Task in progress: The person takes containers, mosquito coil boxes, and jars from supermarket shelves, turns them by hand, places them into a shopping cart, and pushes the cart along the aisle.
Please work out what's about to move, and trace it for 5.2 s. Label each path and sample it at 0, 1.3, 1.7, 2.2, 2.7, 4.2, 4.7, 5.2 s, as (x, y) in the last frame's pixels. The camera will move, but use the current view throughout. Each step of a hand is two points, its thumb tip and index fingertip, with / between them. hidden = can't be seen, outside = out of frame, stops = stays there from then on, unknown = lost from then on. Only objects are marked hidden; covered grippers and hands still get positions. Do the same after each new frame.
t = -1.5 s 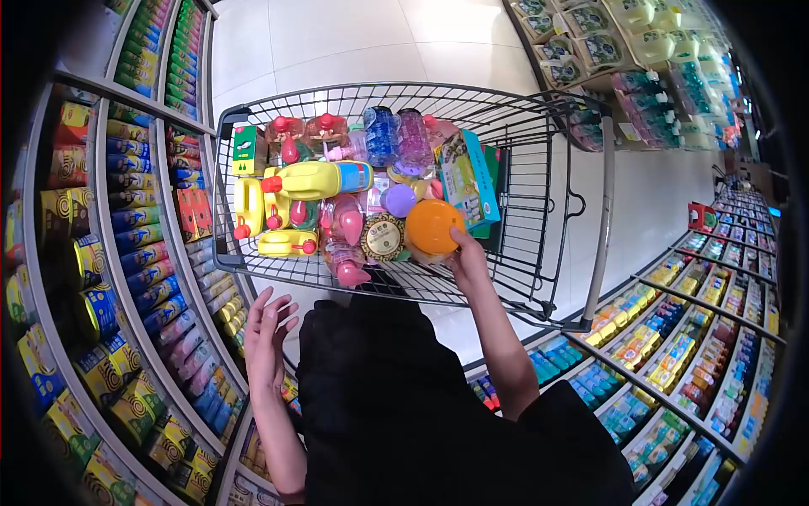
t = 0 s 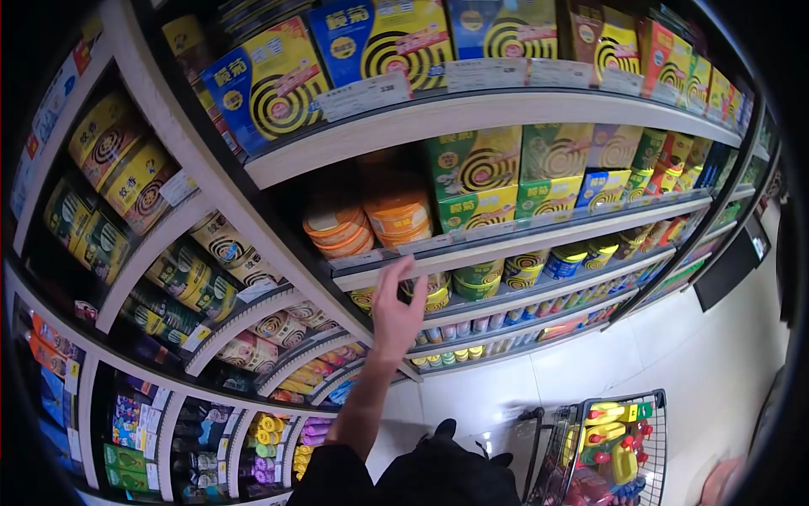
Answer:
round orange-lidded tub: (397, 210) (482, 345) (543, 441) (568, 468) (588, 477) outside stops

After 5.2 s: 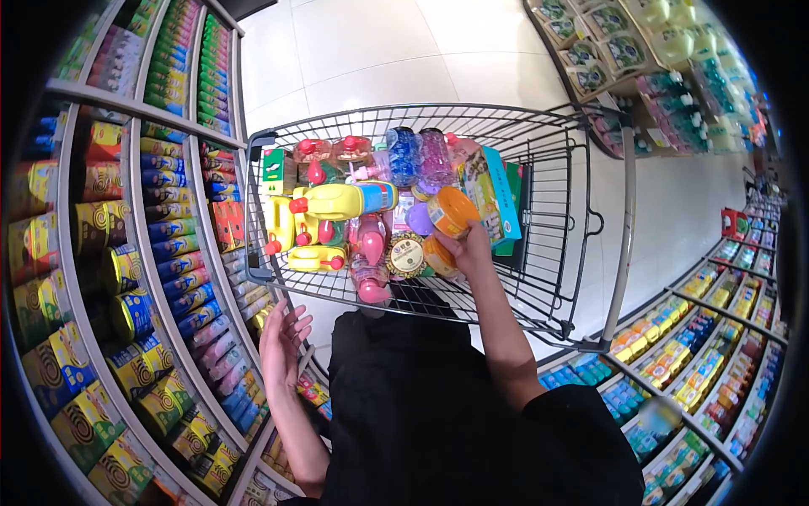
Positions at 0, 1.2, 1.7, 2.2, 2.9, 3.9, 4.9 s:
round orange-lidded tub: (454, 213) hidden hidden (393, 418) stops
wire shopping cart: (411, 215) (411, 215) (411, 215) (411, 215) (411, 215) (411, 215) (399, 159)

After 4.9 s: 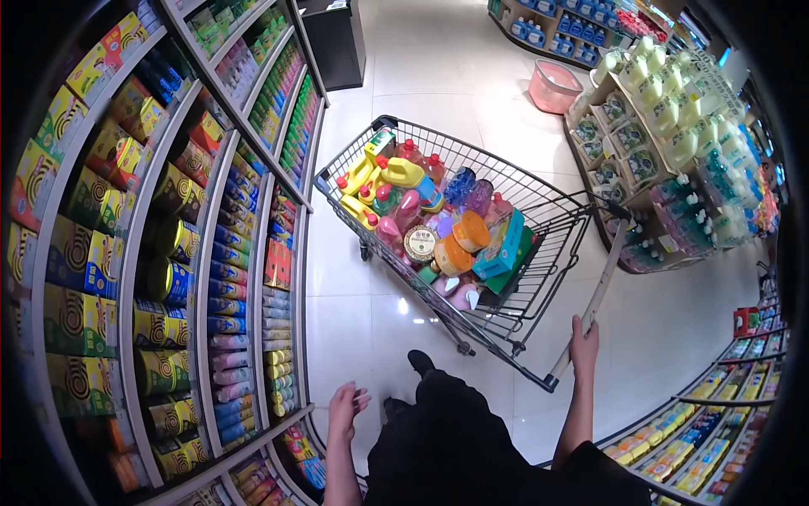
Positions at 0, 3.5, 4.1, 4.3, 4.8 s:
wire shopping cart: (449, 234) (403, 150) stops

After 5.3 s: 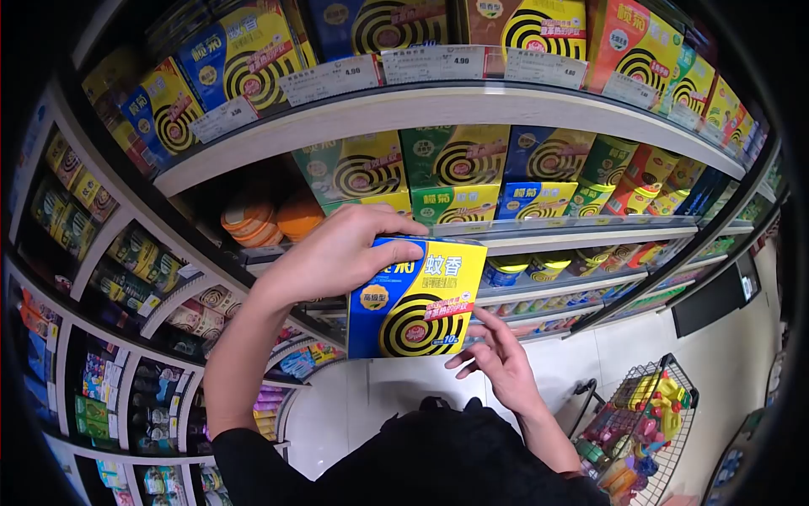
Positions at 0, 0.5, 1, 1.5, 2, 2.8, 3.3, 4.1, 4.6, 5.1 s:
blue and yellow mosquito coil box: (415, 297) (436, 319) (450, 319) (404, 340) (426, 360) (604, 455) (590, 481) (562, 473) hidden hidden
left hand: (417, 254)/(420, 235) (411, 254)/(421, 270) (382, 276)/(404, 274) (417, 295)/(452, 302) (469, 322)/(485, 338) (610, 401)/(604, 409) (577, 398)/(569, 401) (575, 403)/(568, 405) unknown
right hand: (476, 355)/(476, 311) (480, 354)/(460, 349) (487, 367)/(473, 354) (399, 424)/(394, 385) (418, 443)/(434, 388) (644, 481)/(646, 479) (615, 491)/(618, 493) (582, 489)/(585, 489) unknown

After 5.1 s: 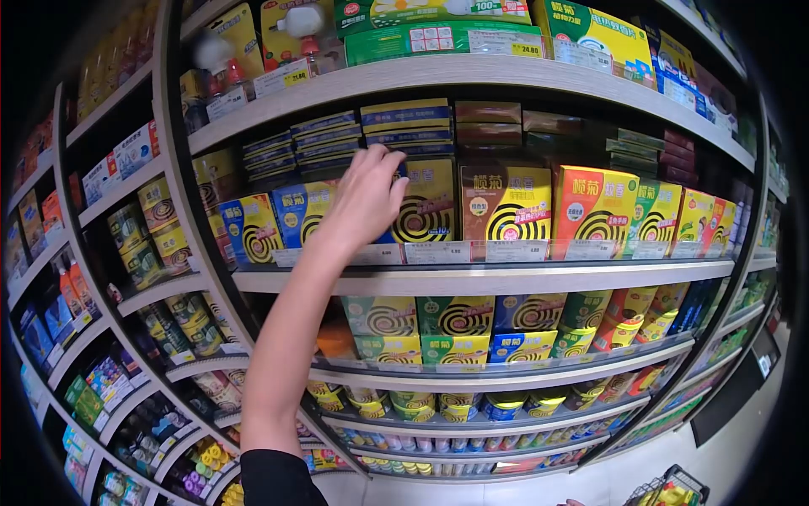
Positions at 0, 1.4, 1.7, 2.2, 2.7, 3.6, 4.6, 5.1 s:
blue and yellow mosquito coil box: (412, 201) (537, 481) (558, 490) (568, 495) (568, 495) (536, 488) outside hidden
left hand: (402, 172)/(404, 157) (563, 439)/(563, 437) (575, 441)/(584, 444) (590, 445)/(596, 446) (588, 450)/(596, 444) (594, 469)/(602, 486) outside unknown
right hand: outside/(564, 505) outside/(574, 492) outside outside outside outside unknown

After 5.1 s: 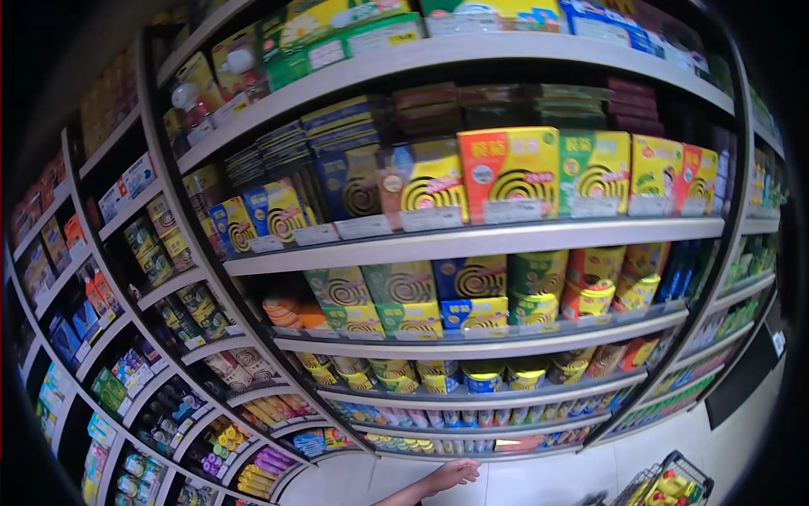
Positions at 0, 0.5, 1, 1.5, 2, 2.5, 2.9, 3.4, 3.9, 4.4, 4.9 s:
blue and yellow mosquito coil box: (338, 113) (338, 113) (338, 113) (340, 114) (345, 115) (345, 114) (345, 114) (347, 111) (337, 118) (335, 134) (338, 133)

